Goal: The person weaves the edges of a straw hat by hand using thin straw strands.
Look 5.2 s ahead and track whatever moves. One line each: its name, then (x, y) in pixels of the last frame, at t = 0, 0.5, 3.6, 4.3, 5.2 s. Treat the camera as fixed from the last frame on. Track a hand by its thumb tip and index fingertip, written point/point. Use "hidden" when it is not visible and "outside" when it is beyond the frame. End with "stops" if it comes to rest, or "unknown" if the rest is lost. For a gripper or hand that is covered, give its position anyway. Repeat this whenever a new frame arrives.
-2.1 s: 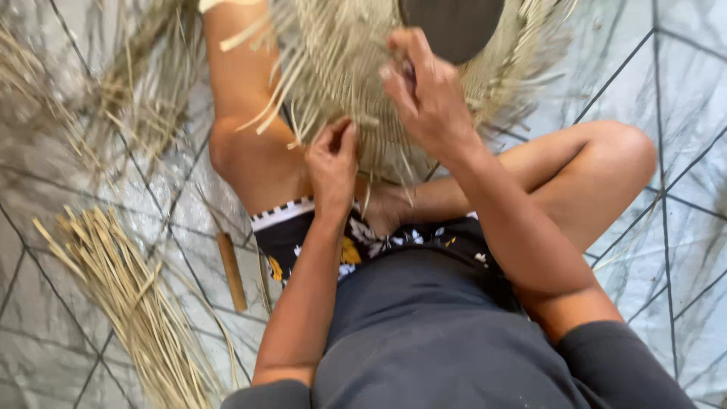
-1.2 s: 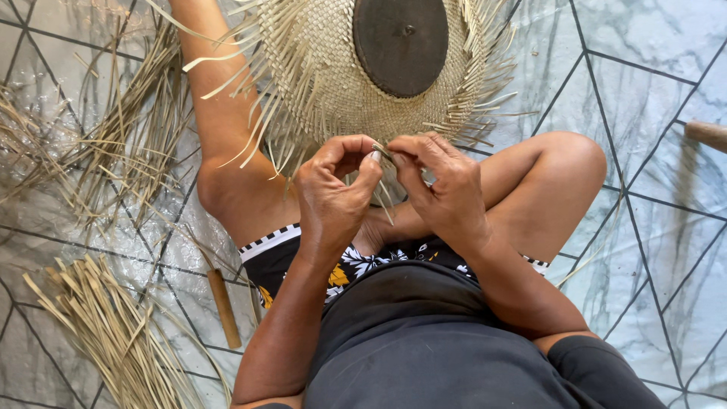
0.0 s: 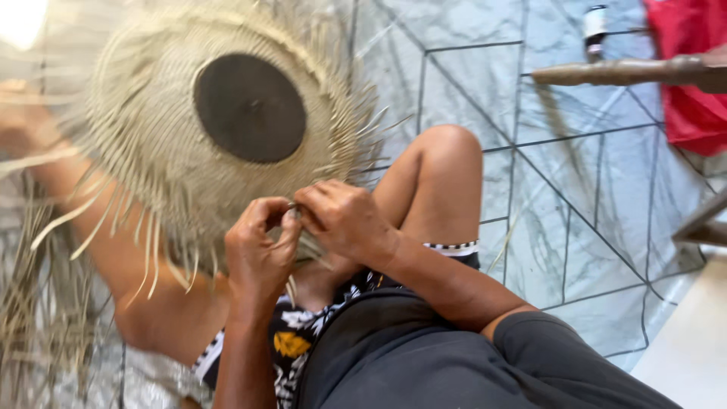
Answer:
pink-handled hook tool: hidden hidden (447, 63) (374, 95) (404, 109)
long needle tool with blue-tipped pen handle: hidden hidden (414, 58) (277, 207) (293, 248)
left hand: (289, 213)/(289, 206) (287, 209)/(288, 202) (100, 274)/(98, 248) (259, 197)/(254, 185) (274, 241)/(276, 235)
right hand: (301, 208)/(296, 200) (297, 202)/(295, 192) (432, 74)/(441, 80) (386, 109)/(378, 98) (405, 113)/(409, 116)

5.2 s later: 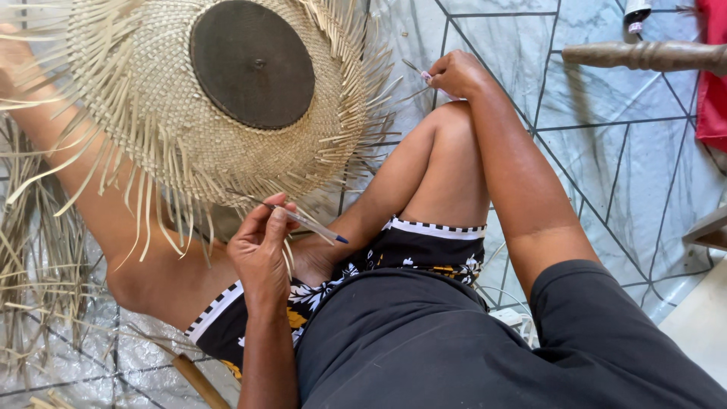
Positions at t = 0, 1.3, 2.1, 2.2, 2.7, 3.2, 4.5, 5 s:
pink-handled hook tool: (425, 76) outside outside outside (411, 118) stops
long needle tool with blue-tipped pen handle: (300, 218) (339, 228) (350, 236) (344, 234) (311, 221) hidden (298, 179) (295, 160)
woven straw hat: (227, 80) (227, 80) (227, 80) (227, 80) (227, 80) (227, 80) (264, 137) (263, 138)
left hand: (280, 209)/(282, 203) (331, 211)/(333, 202) (339, 211)/(339, 204) (323, 200)/(323, 195) (291, 208)/(286, 200) (232, 237)/(221, 223) (253, 203)/(252, 213) (254, 202)/(247, 212)
right hand: (425, 81)/(429, 84) outside outside outside (422, 82)/(418, 77) (318, 194)/(298, 184) (298, 175)/(281, 181) (293, 168)/(276, 179)

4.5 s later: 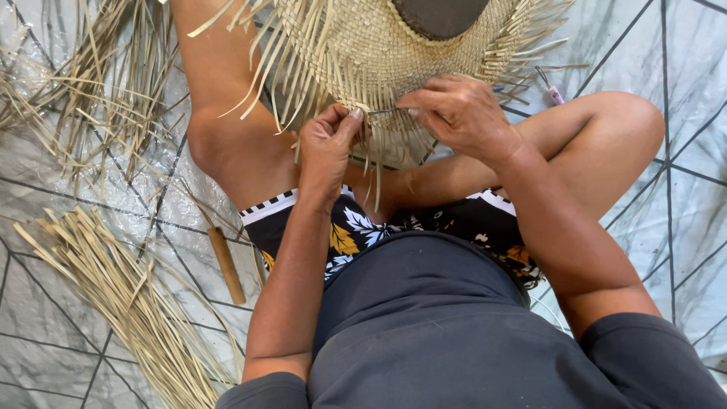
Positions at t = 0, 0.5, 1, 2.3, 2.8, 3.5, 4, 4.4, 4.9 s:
long needle tool with blue-tipped pen handle: (418, 108) (424, 85) (423, 93) (426, 87) (426, 89) (412, 95) stops
left hand: (361, 113)/(356, 123) (362, 112)/(352, 121) (360, 127)/(357, 114) (355, 124)/(359, 114) (363, 119)/(360, 121) (340, 150)/(342, 129) (360, 150)/(359, 137) (350, 129)/(348, 123) (353, 125)/(344, 119)
right hand: (420, 103)/(398, 102) (416, 93)/(394, 97) (405, 95)/(387, 102) (399, 99)/(392, 97) (402, 99)/(393, 103) (386, 105)/(383, 100) stops

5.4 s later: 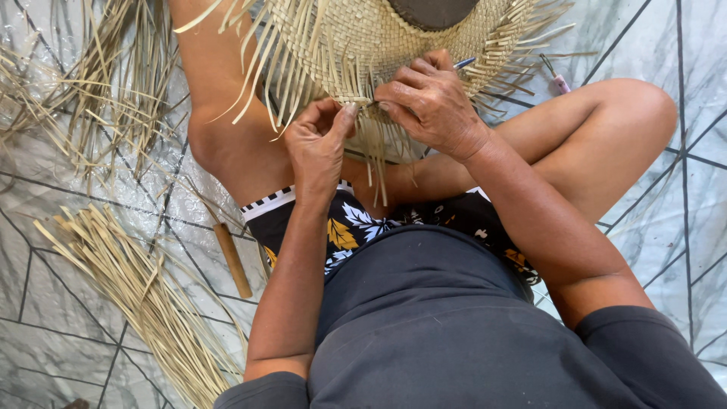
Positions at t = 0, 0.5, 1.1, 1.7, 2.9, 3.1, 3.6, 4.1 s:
long needle tool with blue-tipped pen handle: (412, 87) (431, 83) (498, 62) (452, 87) (428, 82) (426, 85) (440, 88) (440, 92)
left hand: (352, 106)/(348, 106) (350, 102)/(342, 109) (348, 101)/(341, 108) (351, 106)/(354, 106) (362, 111)/(355, 119) (359, 118)/(356, 115) (356, 122)/(353, 108) (353, 123)/(355, 112)
right hand: (381, 95)/(382, 96) (402, 88)/(400, 90) (467, 66)/(456, 68) (422, 93)/(416, 96) (404, 90)/(403, 94) (401, 91)/(400, 93) (403, 90)/(403, 98) (402, 95)/(402, 99)

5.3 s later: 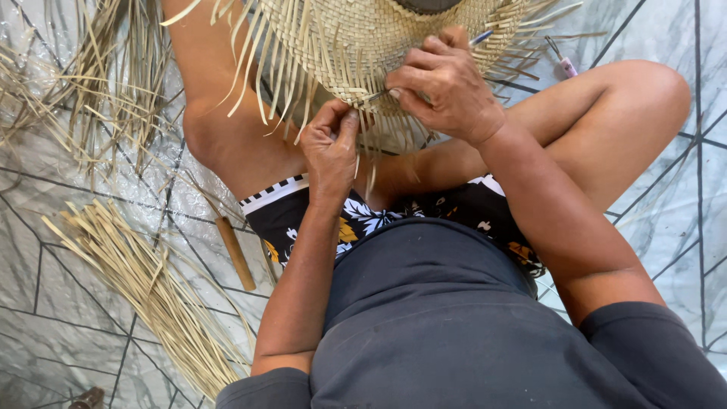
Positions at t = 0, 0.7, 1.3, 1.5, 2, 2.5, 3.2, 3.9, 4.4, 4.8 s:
long needle tool with blue-tipped pen handle: (426, 68) (414, 79) stops
left hand: (354, 111)/(359, 118) (345, 136)/(352, 117) (373, 161)/(372, 158) (351, 140)/(351, 135) (354, 128)/(356, 125) (353, 143)/(362, 123) (344, 122)/(344, 117) (349, 121)/(346, 114) stops
right hand: (398, 84)/(392, 88) (381, 89)/(385, 90) stops

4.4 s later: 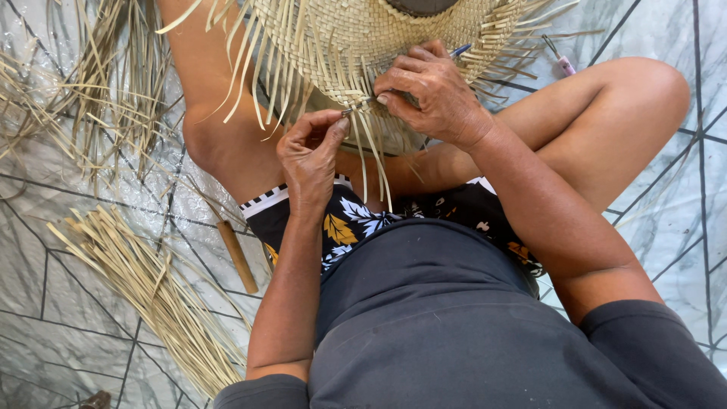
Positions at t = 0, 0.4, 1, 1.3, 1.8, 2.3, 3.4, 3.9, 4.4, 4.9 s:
long needle tool with blue-tipped pen handle: (408, 80) (408, 80) (413, 76) (428, 73) (458, 63) (503, 51) (396, 136) (393, 136) (389, 138) (378, 135)
left hand: (344, 124)/(342, 116) (344, 121)/(341, 112) (348, 100)/(347, 110) (348, 100)/(345, 113) (346, 103)/(343, 111) (334, 100)/(344, 114) (334, 101)/(336, 102) (340, 102)/(337, 104) stops
right hand: (382, 90)/(379, 93) (381, 90)/(380, 94) (379, 89)/(381, 91) (394, 83)/(394, 86) (416, 73)/(415, 74) (463, 59)/(456, 68) (388, 128)/(385, 124) (387, 127)/(377, 124) (380, 130)/(371, 129) (377, 127)/(374, 126)

